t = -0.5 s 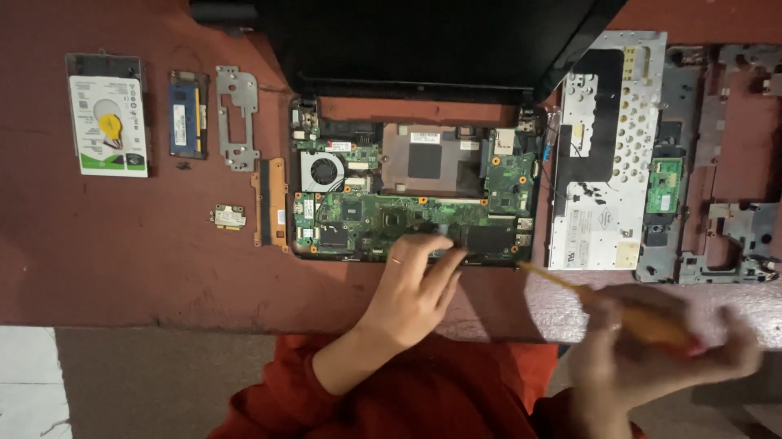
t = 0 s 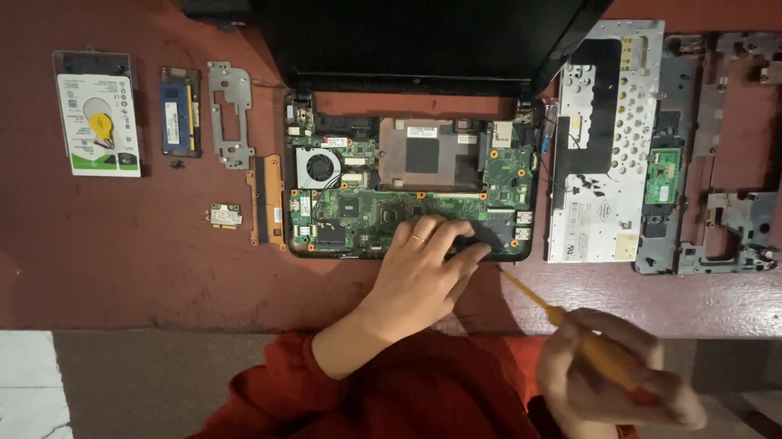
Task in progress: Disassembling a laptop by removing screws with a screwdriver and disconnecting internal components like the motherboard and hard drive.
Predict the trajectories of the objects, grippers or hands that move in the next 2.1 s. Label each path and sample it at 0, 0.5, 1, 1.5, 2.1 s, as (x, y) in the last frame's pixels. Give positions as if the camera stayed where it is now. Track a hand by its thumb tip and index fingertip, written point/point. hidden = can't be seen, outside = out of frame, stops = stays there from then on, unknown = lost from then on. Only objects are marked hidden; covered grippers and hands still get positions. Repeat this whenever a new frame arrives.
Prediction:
yellow screwdriver with red cap: (589, 344) (643, 299) (552, 232) (536, 228) (536, 228)
left hand: (468, 263)/(484, 245) (460, 270)/(472, 236) (409, 263)/(405, 261) (355, 282)/(358, 263) (85, 242)/(60, 237)
right hand: (575, 317)/(649, 364) (630, 276)/(717, 279) (547, 226)/(585, 197) (503, 271)/(502, 262) (485, 278)/(475, 270)

